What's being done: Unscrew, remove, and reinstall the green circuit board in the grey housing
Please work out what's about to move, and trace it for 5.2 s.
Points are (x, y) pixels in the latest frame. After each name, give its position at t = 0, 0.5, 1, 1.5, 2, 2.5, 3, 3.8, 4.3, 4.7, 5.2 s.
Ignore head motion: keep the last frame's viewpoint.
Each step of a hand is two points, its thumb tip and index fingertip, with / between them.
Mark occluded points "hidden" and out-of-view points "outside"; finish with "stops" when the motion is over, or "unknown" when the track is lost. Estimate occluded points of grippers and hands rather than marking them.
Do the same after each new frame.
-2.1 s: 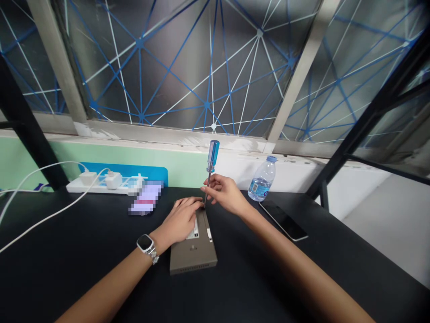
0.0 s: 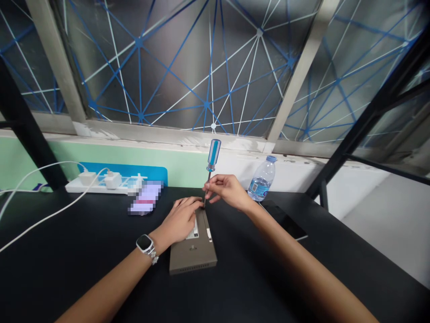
blue-handled screwdriver: (210, 171) (215, 171) (212, 171) (215, 167) (242, 197) (235, 206) (236, 207) (234, 201) (239, 221) (239, 223) (237, 220)
grey housing with green circuit board: (193, 240) (193, 240) (193, 240) (193, 240) (193, 240) (193, 240) (193, 240) (195, 235) (196, 237) (196, 236) (193, 220)
small screw: hidden hidden hidden hidden (201, 211) (199, 212) (182, 216) (157, 220) stops
left hand: (191, 213)/(206, 207) (191, 213)/(206, 207) (191, 212)/(205, 207) (191, 212)/(205, 205) (194, 216)/(198, 213) (196, 214)/(197, 217) (169, 208)/(171, 213) (198, 226)/(202, 213) (196, 222)/(198, 208) (195, 221)/(185, 200) (181, 201)/(176, 180)
right hand: (204, 185)/(208, 188) (205, 183)/(213, 186) (203, 185)/(209, 184) (208, 178)/(207, 180) (229, 200)/(237, 198) (223, 207)/(232, 205) (224, 206)/(232, 206) (226, 200)/(229, 202) (236, 219)/(238, 221) (219, 221)/(224, 215) (210, 225)/(212, 197)

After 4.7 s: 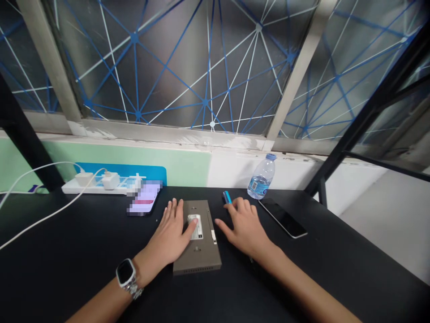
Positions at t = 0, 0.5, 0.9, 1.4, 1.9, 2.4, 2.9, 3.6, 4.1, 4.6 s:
blue-handled screwdriver: (239, 222) (238, 219) (238, 219) (238, 219) (238, 219) (238, 219) (238, 219) (237, 223) (217, 174) (213, 176)
grey housing with green circuit board: (196, 236) (193, 220) (193, 224) (202, 227) (200, 226) (201, 240) (202, 245) (200, 247) (197, 257) (197, 255)
grey housing cover: hidden hidden (192, 221) (204, 225) (232, 198) (192, 184) (194, 195) stops
left hand: (195, 220)/(185, 200) (181, 201)/(175, 180) (182, 202)/(189, 205) (193, 208)/(193, 204) (192, 207)/(188, 207) (190, 224)/(184, 204) (188, 230)/(186, 207) (201, 211)/(209, 206) (200, 212)/(207, 208) (204, 206)/(210, 206)
right hand: (219, 220)/(224, 214) (211, 225)/(212, 196) (223, 225)/(217, 212) (218, 211)/(217, 216) (240, 189)/(243, 192) (200, 197)/(199, 187) (200, 202)/(200, 198) (223, 213)/(230, 219) (212, 172)/(217, 173) (206, 176)/(213, 178)

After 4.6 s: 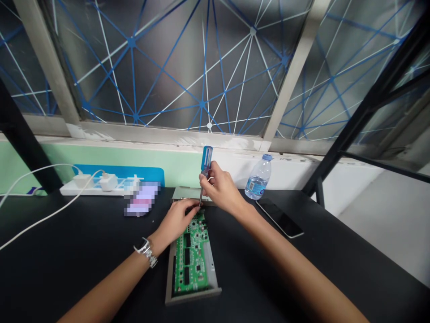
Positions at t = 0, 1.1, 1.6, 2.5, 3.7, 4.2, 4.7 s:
right hand: (202, 176)/(208, 178) (195, 175)/(209, 182) (196, 175)/(204, 180) (197, 176)/(203, 180) (197, 192)/(200, 193) stops

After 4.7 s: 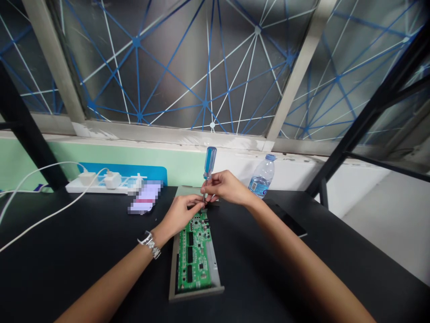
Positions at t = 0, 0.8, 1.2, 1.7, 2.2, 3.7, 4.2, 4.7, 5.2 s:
blue-handled screwdriver: (207, 178) (207, 177) (206, 178) (206, 178) (205, 178) (205, 176) (205, 177) (207, 172) (240, 200)
left hand: (206, 204)/(210, 203) (204, 204)/(209, 203) (206, 203)/(209, 205) (205, 205)/(208, 204) (208, 203)/(209, 206) (204, 204)/(206, 205) (209, 202)/(209, 207) (199, 200)/(202, 202) (188, 220)/(191, 221)
right hand: (201, 191)/(204, 193) (203, 191)/(207, 192) (200, 192)/(200, 193) (201, 191)/(207, 190) (199, 192)/(199, 193) (201, 191)/(204, 192) (197, 191)/(199, 191) (204, 189)/(203, 190) (224, 203)/(234, 202)

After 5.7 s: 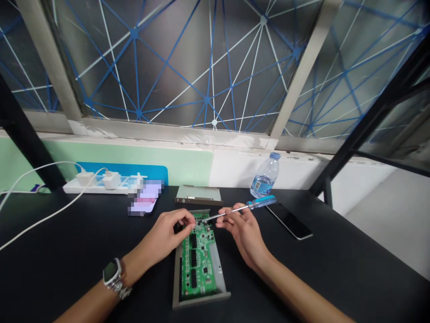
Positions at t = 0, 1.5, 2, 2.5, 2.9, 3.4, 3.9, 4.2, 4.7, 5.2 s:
blue-handled screwdriver: (243, 208) (238, 209) (240, 199) (209, 164) (201, 176) stops
grey housing with green circuit board: (199, 257) (199, 257) (206, 254) (215, 255) stops
small screw: (197, 223) hidden hidden hidden hidden hidden hidden hidden (161, 221) (161, 221)
left hand: (193, 224)/(195, 228) (166, 214)/(170, 213) (186, 223)/(196, 210) (203, 197)/(207, 196) (198, 206)/(204, 204) (198, 206)/(203, 203) (198, 206)/(202, 206) (196, 214)/(199, 205) (194, 226)/(200, 211) (198, 203)/(206, 198)
right hand: (228, 209)/(236, 210) (225, 210)/(227, 214) (226, 202)/(230, 205) (198, 180)/(200, 178) (194, 186)/(194, 189) (193, 187)/(192, 191) (192, 177)/(207, 183) (193, 177)/(207, 184) (196, 177)/(202, 183) (196, 177)/(193, 177)

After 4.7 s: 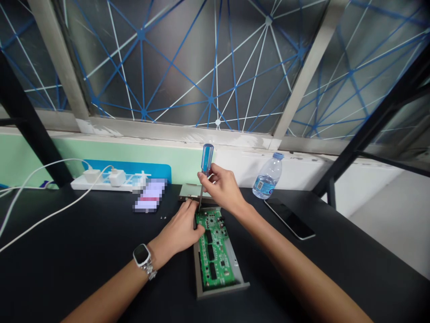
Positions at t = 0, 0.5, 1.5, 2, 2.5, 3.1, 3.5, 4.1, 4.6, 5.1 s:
blue-handled screwdriver: (204, 176) (204, 176) (203, 177) (203, 175) (204, 177) (204, 175) (205, 176) (203, 175) (204, 174) (244, 197)
left hand: (197, 223)/(203, 209) (202, 201)/(209, 196) (208, 200)/(207, 204) (201, 202)/(202, 202) (206, 201)/(206, 207) (202, 202)/(202, 203) (207, 202)/(206, 207) (202, 203)/(203, 204) (204, 202)/(203, 202) (194, 219)/(196, 219)
right hand: (200, 175)/(206, 181) (200, 175)/(196, 175) (196, 186)/(196, 191) (200, 188)/(201, 189) (194, 190)/(194, 191) (200, 189)/(198, 190) (195, 190)/(195, 187) (199, 191)/(197, 189) (199, 189)/(202, 193) (227, 201)/(238, 199)

